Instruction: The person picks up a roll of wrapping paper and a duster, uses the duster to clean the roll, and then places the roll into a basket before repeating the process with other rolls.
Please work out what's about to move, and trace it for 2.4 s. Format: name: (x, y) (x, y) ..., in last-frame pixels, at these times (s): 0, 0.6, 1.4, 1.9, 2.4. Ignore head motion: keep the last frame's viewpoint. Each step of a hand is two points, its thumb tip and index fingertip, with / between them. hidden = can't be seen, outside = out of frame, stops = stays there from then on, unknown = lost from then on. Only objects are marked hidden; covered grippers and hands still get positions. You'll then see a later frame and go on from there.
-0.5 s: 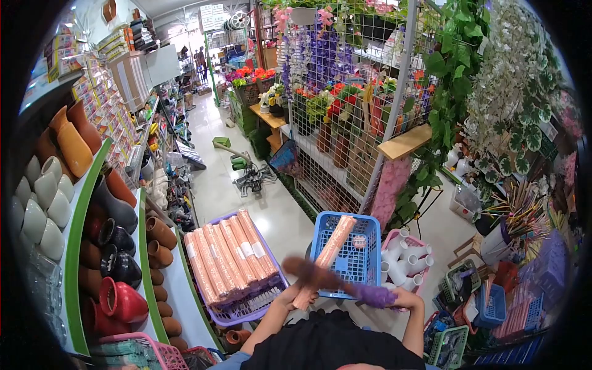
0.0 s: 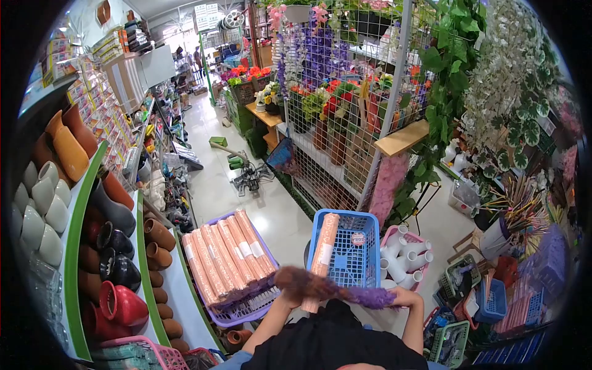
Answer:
brown and purple feather duster: (337, 290) (347, 285) (333, 296) (361, 255) (351, 263)
left hand: (299, 274)/(315, 275) (310, 267)/(322, 272) (320, 266)/(333, 263) (312, 263)/(327, 263) (310, 265)/(321, 266)
right hand: (384, 302)/(382, 298) (392, 303)/(389, 299) (380, 307)/(376, 304) (369, 282)/(375, 275) (346, 281)/(351, 270)

